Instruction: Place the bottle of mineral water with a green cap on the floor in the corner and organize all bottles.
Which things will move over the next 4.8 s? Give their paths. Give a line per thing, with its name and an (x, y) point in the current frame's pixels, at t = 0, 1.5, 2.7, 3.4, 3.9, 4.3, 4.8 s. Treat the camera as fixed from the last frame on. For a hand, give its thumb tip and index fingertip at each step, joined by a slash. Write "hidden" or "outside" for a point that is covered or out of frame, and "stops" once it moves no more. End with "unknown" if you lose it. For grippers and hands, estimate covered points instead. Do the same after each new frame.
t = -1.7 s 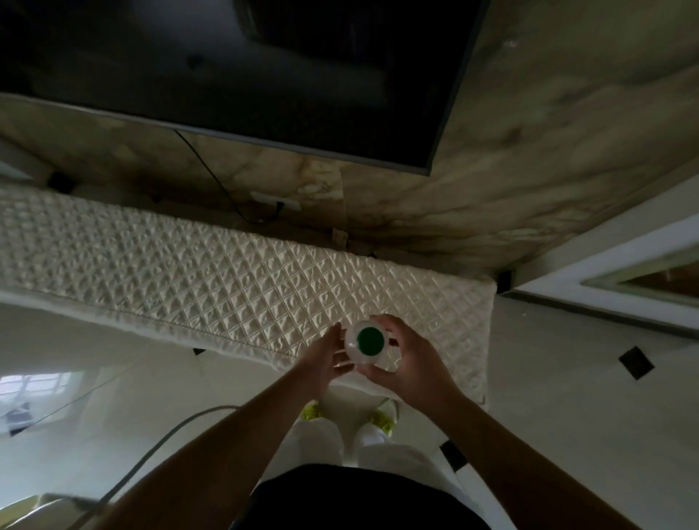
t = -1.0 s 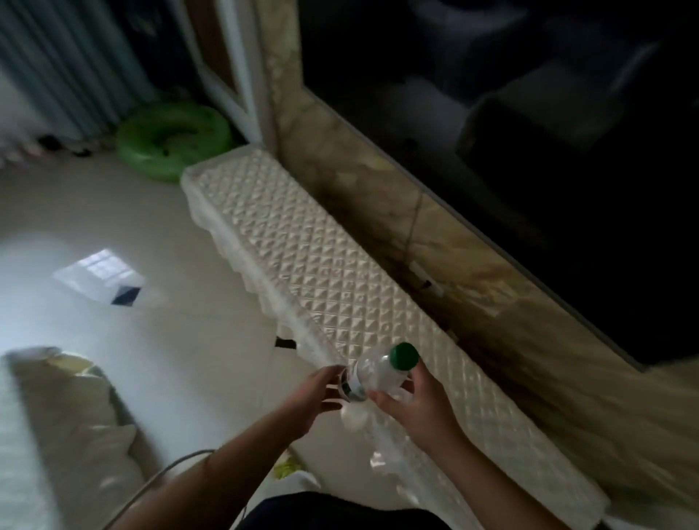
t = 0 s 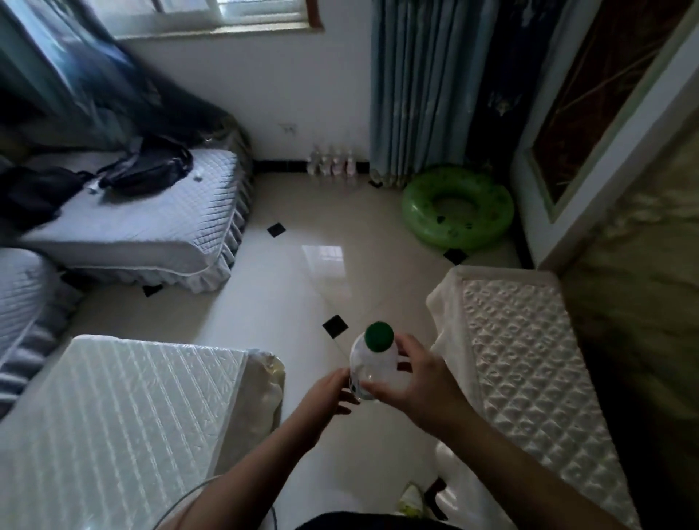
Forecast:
green-capped water bottle: (372, 361) (312, 66) (277, 58) (287, 114) (294, 140) (296, 149) (298, 152)
left hand: (353, 375)/(365, 381) (308, 102)/(313, 103) (279, 86)/(281, 86) (287, 132)/(290, 134) (294, 158)/(297, 157) stops
right hand: (362, 381)/(379, 336) (308, 72)/(313, 63) (272, 51)/(275, 50) (283, 111)/(284, 108) (289, 138)/(290, 137) (295, 149)/(296, 148) (303, 154)/(301, 153)

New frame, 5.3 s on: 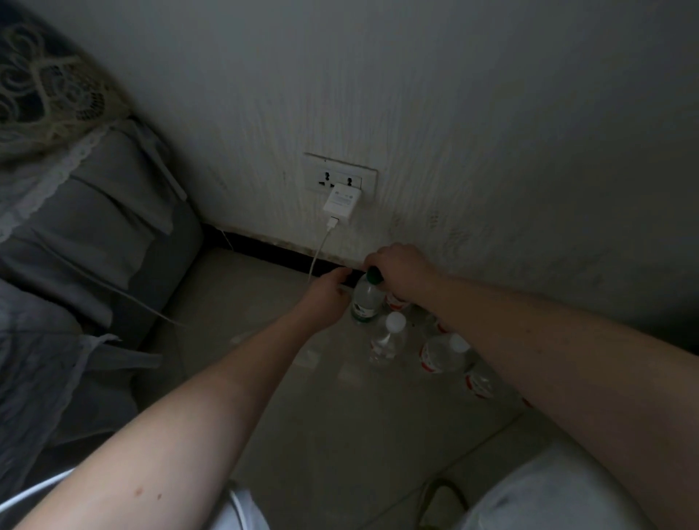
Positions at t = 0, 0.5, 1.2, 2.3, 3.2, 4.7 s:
green-capped water bottle: (368, 295) (378, 303) (381, 288) (417, 299) stops
white-capped bottle with red label: (398, 301) (398, 301) (403, 290) (437, 298) stops
white-capped bottle with red label: (438, 325) (438, 325) (438, 325) (438, 325) (455, 314) (444, 305)
white-capped bottle with red label: (501, 324) (501, 324) (501, 324) (501, 324) (495, 330) (487, 315)
left hand: (341, 291)/(346, 267) (385, 282)/(389, 253) (384, 272)/(379, 255) (421, 267)/(419, 244) (465, 307)/(471, 292) (446, 287)/(461, 275)
right hand: (383, 288)/(369, 267) (414, 280)/(408, 260) (408, 272)/(409, 267) (455, 276)/(456, 263) (513, 315)/(506, 307) (497, 296)/(496, 288)

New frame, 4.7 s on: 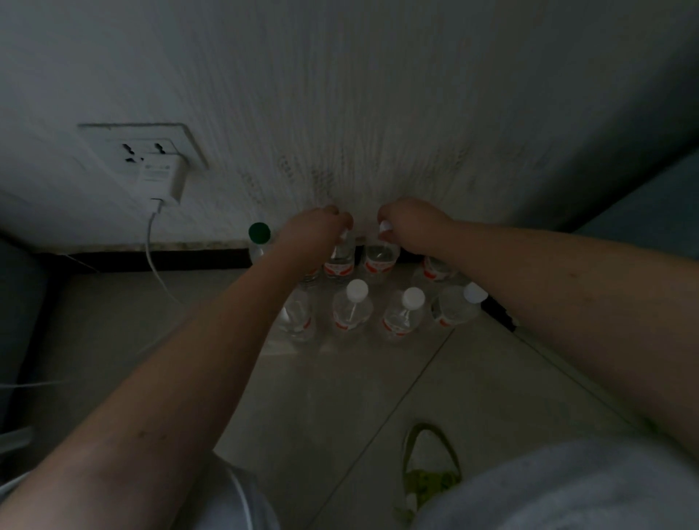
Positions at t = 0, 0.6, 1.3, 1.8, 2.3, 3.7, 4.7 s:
white-capped bottle with red label: (311, 272) (299, 257) (302, 256) (296, 266) stops
white-capped bottle with red label: (340, 257) (340, 253) (340, 253) (341, 256) (341, 254) (339, 238) (339, 238)
white-capped bottle with red label: (437, 269) (437, 269) (437, 269) (437, 269) (437, 269) (441, 262) (406, 253)
left hand: (333, 238)/(346, 220) (307, 242)/(310, 207) (300, 246)/(304, 215) (339, 241)/(344, 217) (338, 236)/(341, 216) (369, 288)/(376, 255) (346, 289)/(352, 266)
right hand: (383, 230)/(383, 222) (374, 234)/(375, 228) (375, 224)/(375, 221) (379, 229)/(379, 225) (378, 228)/(376, 224) (443, 240)/(450, 232) (416, 228)/(411, 221)

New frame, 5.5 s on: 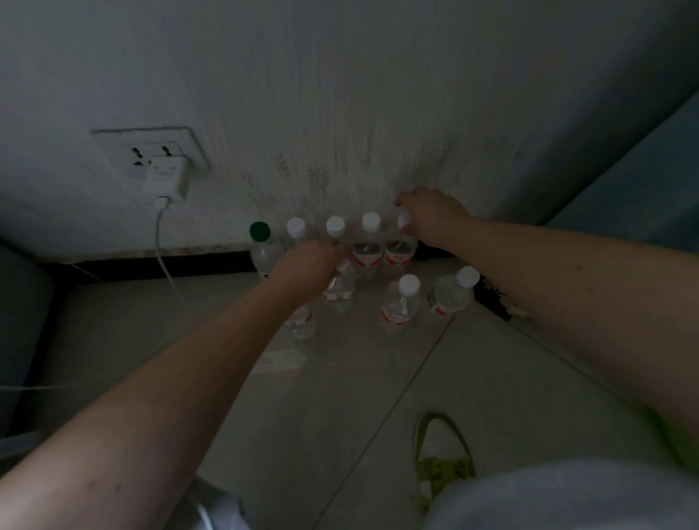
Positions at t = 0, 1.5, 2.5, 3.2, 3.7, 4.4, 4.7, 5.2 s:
white-capped bottle with red label: (301, 321) (286, 298) (296, 291) (298, 288) (292, 293) (299, 287) (298, 288) (312, 279)
white-capped bottle with red label: (340, 285) (334, 286) (331, 292) (322, 293) (320, 293) (324, 287) (322, 288) (361, 283)
left hand: (336, 263)/(348, 250) (273, 283)/(278, 260) (309, 265)/(276, 273) (313, 260)/(282, 267) (285, 271)/(287, 253) (297, 268)/(296, 253) (303, 276)/(302, 246) (347, 246)/(341, 225)
right hand: (402, 228)/(399, 200) (334, 259)/(343, 241) (345, 254)/(344, 252) (334, 259)/(330, 256) (334, 260)/(332, 256) (341, 256)/(338, 251) (338, 262)/(332, 250) (393, 244)/(394, 236)

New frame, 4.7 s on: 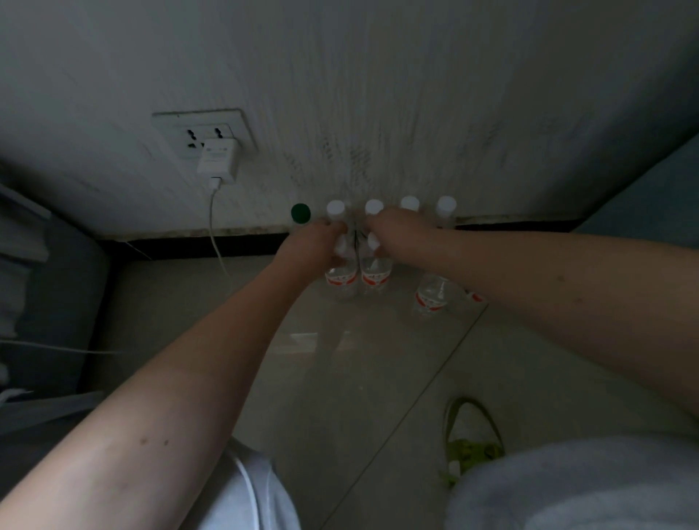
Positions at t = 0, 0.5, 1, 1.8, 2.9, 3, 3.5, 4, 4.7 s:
white-capped bottle with red label: (342, 268) (362, 258) (362, 258) (362, 258) (362, 258) (362, 258) (362, 258) (362, 258) (347, 262)
white-capped bottle with red label: (376, 266) (420, 259) (420, 259) (420, 259) (420, 259) (420, 259) (420, 259) (420, 259) (382, 262)
white-capped bottle with red label: (433, 293) (433, 293) (437, 292) (424, 271) (416, 262) stops
white-capped bottle with red label: (474, 295) (474, 295) (500, 284) (498, 265) (474, 252) (475, 252) (482, 255) stops
left hand: (342, 258)/(341, 229) (388, 229)/(381, 208) (451, 284)/(463, 257) (431, 253)/(437, 229) (413, 241)/(420, 226) (412, 243)/(422, 225) (412, 231)/(407, 212) (361, 226)/(342, 219) (336, 255)/(334, 234)
right hand: (376, 245)/(370, 233) (433, 228)/(433, 220) (486, 267)/(494, 247) (488, 255)/(494, 253) (452, 251)/(453, 234) (452, 251)/(451, 233) (451, 255)/(453, 226) (413, 229)/(417, 205) (378, 238)/(373, 234)

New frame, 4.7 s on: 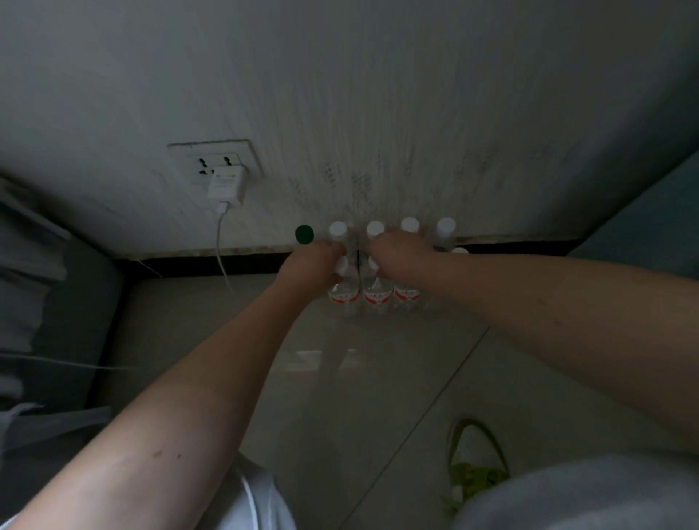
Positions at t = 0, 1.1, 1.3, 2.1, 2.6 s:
white-capped bottle with red label: (344, 284) (372, 293) stops
white-capped bottle with red label: (377, 284) (392, 295) stops
white-capped bottle with red label: (459, 252) (459, 252) (459, 252) (451, 279) (446, 276)
left hand: (338, 274)/(336, 254) (366, 268)/(366, 229) (397, 257)/(398, 231) (408, 263)/(416, 245) (409, 265)/(415, 235)
right hand: (378, 259)/(374, 254) (424, 246)/(414, 231) (456, 252)/(456, 239) (452, 265)/(450, 254) (436, 255)/(450, 237)

